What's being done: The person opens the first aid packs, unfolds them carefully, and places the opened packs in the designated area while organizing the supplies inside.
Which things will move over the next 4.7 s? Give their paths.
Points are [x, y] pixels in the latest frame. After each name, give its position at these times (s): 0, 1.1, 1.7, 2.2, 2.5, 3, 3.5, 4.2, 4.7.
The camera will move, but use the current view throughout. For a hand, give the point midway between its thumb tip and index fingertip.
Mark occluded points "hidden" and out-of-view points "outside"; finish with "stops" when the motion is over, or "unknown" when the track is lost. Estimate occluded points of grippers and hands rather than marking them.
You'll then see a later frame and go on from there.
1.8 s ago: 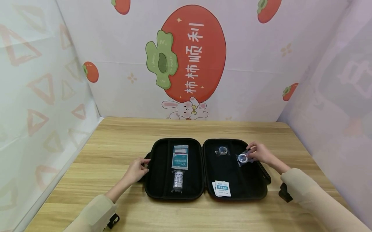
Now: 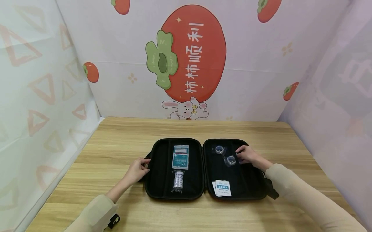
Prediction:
right hand: [238, 155] [234, 155] [232, 153] [236, 154] [237, 154] [239, 154] [235, 160] [226, 176] [224, 184]

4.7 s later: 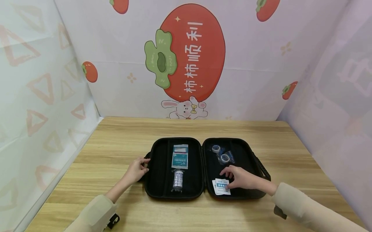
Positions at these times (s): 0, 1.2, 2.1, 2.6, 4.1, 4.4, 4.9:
white and blue alcohol wipe packet: [222, 186] [223, 186] [223, 186] [225, 181] [241, 168] [245, 167] [250, 166]
right hand: [224, 183] [223, 187] [225, 182] [228, 177] [245, 163] [250, 162] [254, 162]

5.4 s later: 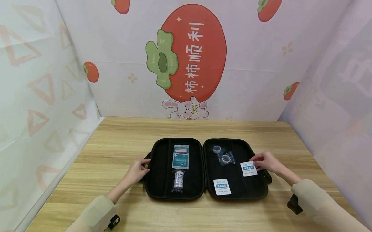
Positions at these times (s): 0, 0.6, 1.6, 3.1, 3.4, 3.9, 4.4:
white and blue alcohol wipe packet: [249, 168] [244, 170] [235, 171] [229, 171] stops
right hand: [253, 164] [248, 166] [242, 167] [236, 168] [235, 168] [235, 167] [239, 166]

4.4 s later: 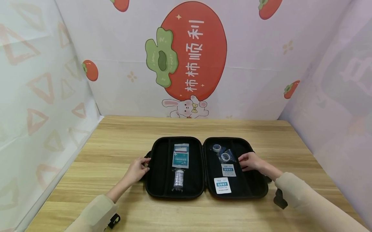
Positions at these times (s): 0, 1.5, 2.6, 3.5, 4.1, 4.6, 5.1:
right hand: [239, 165] [235, 165] [225, 178] [223, 185] [223, 184] [225, 181] [230, 177]

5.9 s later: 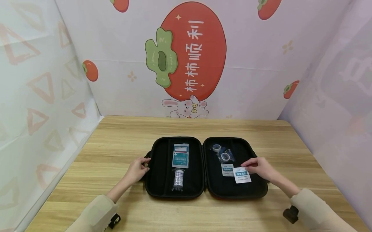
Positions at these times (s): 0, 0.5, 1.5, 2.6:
white and blue alcohol wipe packet: [242, 175] [249, 173] [252, 177] [243, 182]
right hand: [245, 169] [252, 168] [255, 172] [247, 179]

